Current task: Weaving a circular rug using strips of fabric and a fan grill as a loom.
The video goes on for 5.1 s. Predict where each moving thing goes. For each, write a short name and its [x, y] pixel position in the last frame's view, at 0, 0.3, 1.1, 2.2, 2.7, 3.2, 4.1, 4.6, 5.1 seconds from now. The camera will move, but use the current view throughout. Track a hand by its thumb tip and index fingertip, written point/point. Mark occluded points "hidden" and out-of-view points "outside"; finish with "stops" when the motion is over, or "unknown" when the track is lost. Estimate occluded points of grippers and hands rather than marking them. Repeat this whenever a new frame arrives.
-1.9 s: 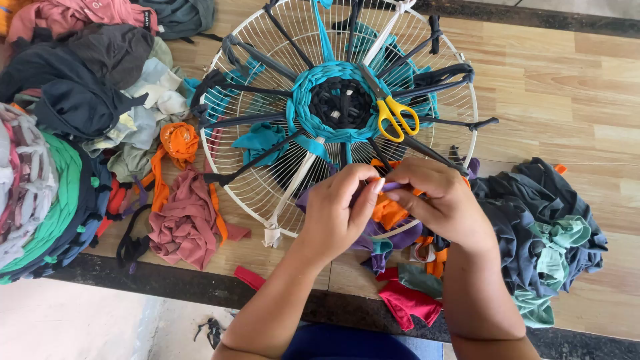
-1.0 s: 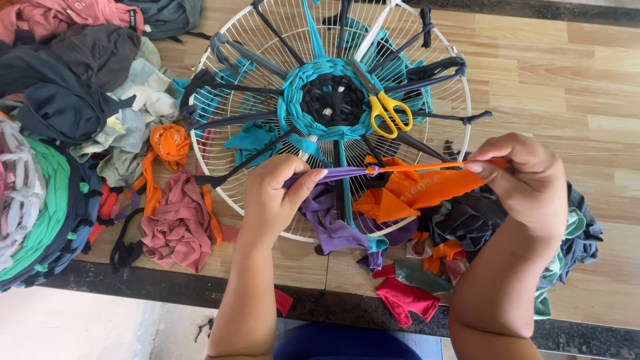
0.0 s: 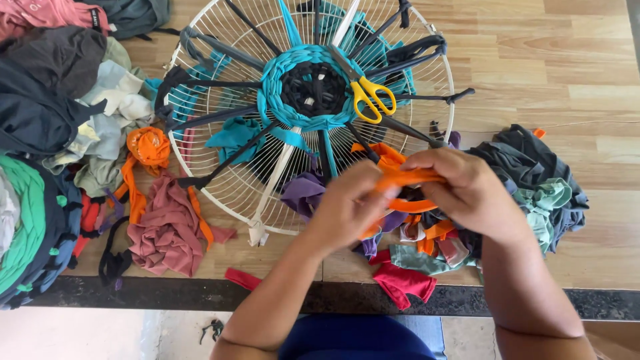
long orange fabric strip: [400, 182] [327, 150] [325, 155] [297, 183] [297, 187] [314, 201] [335, 157] [280, 188] [281, 184]
purple fabric strip: [305, 193] [303, 197] [334, 237] stops
left hand: [382, 192]/[377, 188] [183, 148]/[199, 161] [230, 138]/[243, 136] [378, 187]/[380, 179] [393, 198]/[393, 204] [369, 186]/[364, 169] [306, 153]/[306, 147] [355, 193]/[359, 146] [339, 202]/[331, 182]
right hand: [424, 183]/[412, 165] [473, 157]/[458, 146] [462, 180]/[450, 162] [416, 176]/[401, 163] [421, 167]/[403, 143] [401, 184]/[388, 129] [422, 139]/[415, 132] [378, 186]/[369, 173] [361, 187]/[359, 178]

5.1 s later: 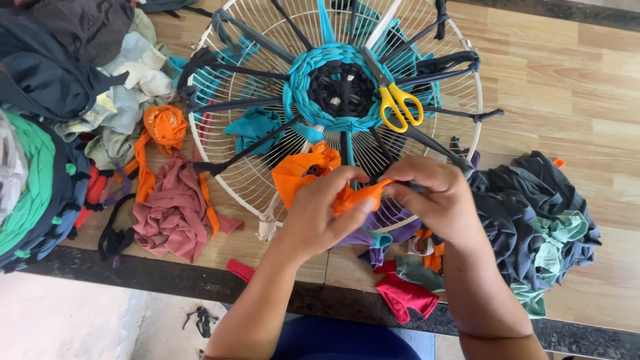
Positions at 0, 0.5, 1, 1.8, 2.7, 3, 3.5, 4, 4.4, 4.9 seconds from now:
long orange fabric strip: [310, 176] [270, 198] [260, 194] [301, 173] [315, 172] [309, 165] [310, 194] [299, 171] [310, 178] [314, 186]
bundled orange fabric strip: [164, 125] [164, 125] [169, 117] [466, 106] [391, 156] [432, 150] [438, 141] [374, 165] [380, 157] [412, 152]
left hand: [369, 201]/[362, 180] [184, 177]/[188, 169] [181, 179]/[177, 161] [344, 201]/[346, 164] [382, 207]/[379, 191] [341, 196]/[354, 175] [307, 172]/[315, 159] [345, 183]/[348, 167] [336, 170]/[346, 161] [279, 162]/[302, 184]
right hand: [389, 188]/[390, 179] [218, 161]/[209, 152] [185, 151]/[175, 148] [494, 126]/[492, 127] [393, 205]/[380, 168] [434, 172]/[427, 157] [449, 145]/[439, 132] [377, 189]/[361, 155] [378, 187]/[364, 165] [414, 173]/[413, 154]

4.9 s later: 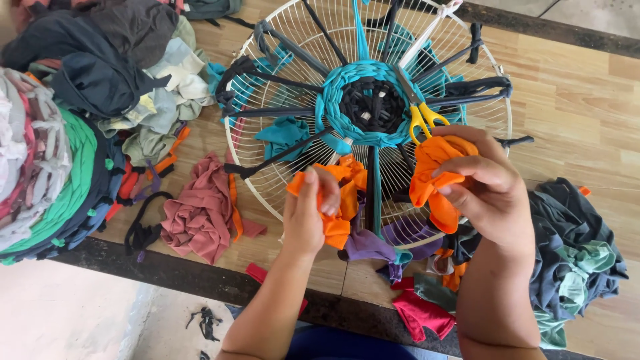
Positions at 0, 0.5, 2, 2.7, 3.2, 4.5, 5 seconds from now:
long orange fabric strip: [337, 195] [341, 207] [339, 181] [333, 180] stops
bundled orange fabric strip: [440, 170] [443, 166] [447, 187] [452, 171] [438, 175] stops
left hand: [305, 170]/[325, 192] [358, 179]/[363, 173] [457, 185]/[457, 165] [439, 165]/[442, 149] [431, 149]/[429, 143] [449, 162]/[441, 130] [448, 194]/[443, 173]
right hand: [440, 191]/[441, 172] [433, 177]/[432, 155] [464, 191]/[467, 175] [456, 167]/[462, 153] [446, 159]/[456, 142] [463, 161]/[454, 151] [464, 162]/[453, 160]

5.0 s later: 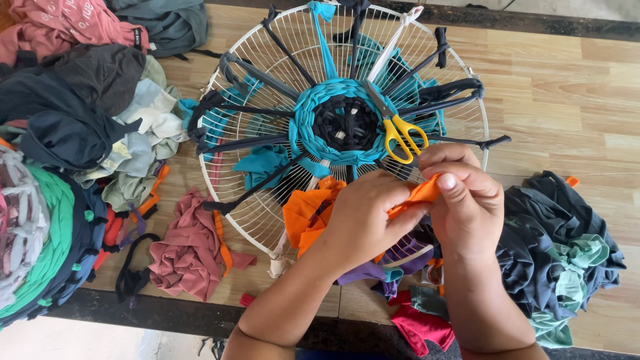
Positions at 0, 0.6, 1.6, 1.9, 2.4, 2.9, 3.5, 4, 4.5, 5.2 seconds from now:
yellow-handled scissors: [397, 128] [397, 128] [397, 128] [397, 128] [397, 128] [397, 128] [397, 128] [397, 128] [397, 128] [407, 115]
long orange fabric strip: [310, 215] [311, 213] [307, 210] [303, 212] [298, 215] [298, 215] [299, 215] [300, 215] [295, 213] [289, 209]
left hand: [425, 214]/[418, 194] [429, 208]/[407, 211] [426, 227]/[406, 218] [413, 207]/[406, 196] [400, 190]/[396, 178] [403, 186]/[400, 176] [404, 185]/[407, 168] [402, 178]/[400, 165] [385, 161]/[385, 153] [372, 153]/[373, 142]
right hand: [435, 183]/[425, 181] [444, 174]/[441, 177] [435, 179]/[430, 176] [426, 187]/[415, 186] [419, 189]/[420, 184] [415, 187]/[430, 176] [415, 191]/[418, 181] [410, 188]/[423, 159] [429, 145]/[430, 135] [423, 144]/[431, 112]

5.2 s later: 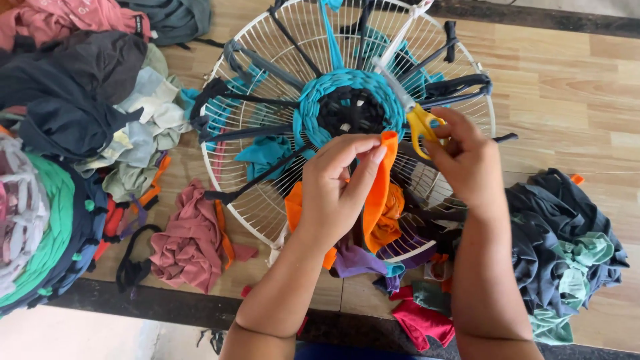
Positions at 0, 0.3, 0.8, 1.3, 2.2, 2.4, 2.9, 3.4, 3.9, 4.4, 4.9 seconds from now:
yellow-handled scissors: [415, 114] [410, 171] [398, 171] [400, 172] [398, 172] [399, 176] [401, 179] [403, 183] [430, 149] [359, 131] [337, 133]
long orange fabric strip: [296, 208] [289, 212] [288, 211] [291, 210] [325, 257] [325, 259] [326, 259] [327, 257] [327, 247] [328, 256] [330, 253]
bundled orange fabric strip: [389, 210] [389, 210] [389, 210] [389, 210] [389, 210] [389, 210] [389, 210] [389, 210] [389, 210] [389, 210] [376, 201]
left hand: [381, 152]/[382, 141] [364, 150]/[361, 142] [365, 150]/[362, 145] [364, 151]/[360, 147] [358, 155]/[356, 154] [361, 157]/[359, 155] [360, 159]/[358, 159] [361, 164]/[361, 162] [344, 156]/[356, 152] [367, 171]/[378, 165] [358, 171]/[367, 159]
right hand: [429, 143]/[438, 111] [419, 214]/[416, 157] [407, 209]/[413, 155] [408, 210]/[412, 157] [407, 205]/[413, 164] [406, 204]/[410, 166] [404, 217]/[412, 172] [398, 216]/[411, 171] [414, 184]/[418, 148] [387, 158]/[378, 139] [368, 216]/[354, 206]

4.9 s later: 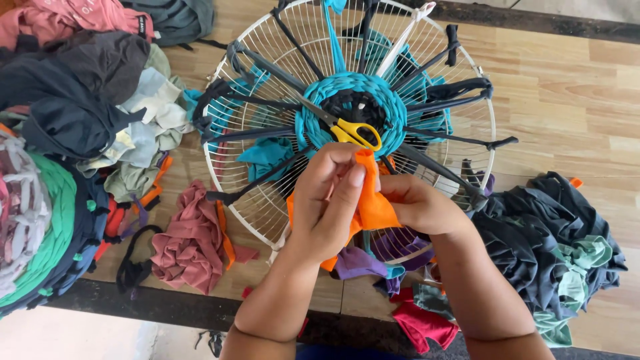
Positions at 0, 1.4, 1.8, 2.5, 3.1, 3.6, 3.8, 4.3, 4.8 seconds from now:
long orange fabric strip: [330, 255] [365, 225] [373, 222] [361, 217] [359, 226] [300, 214] [299, 215] [299, 223] [297, 218]
bundled orange fabric strip: [378, 205] [418, 195] [410, 226] [369, 145] [408, 185] [404, 192] [411, 181] [403, 187] [387, 185]
left hand: [360, 172]/[369, 160] [372, 190]/[381, 180] [380, 201]/[384, 188] [362, 171]/[361, 163] [370, 168]/[383, 165] [396, 177]/[389, 163] [401, 179]/[393, 166] [403, 184]/[396, 168] [382, 173]/[389, 159]
right hand: [370, 217]/[356, 206] [442, 192]/[419, 186] [436, 227]/[410, 221] [387, 139]/[368, 124] [416, 169]/[415, 159] [420, 176]/[427, 170] [414, 172]/[429, 173] [425, 188]/[412, 179] [393, 192]/[398, 177]

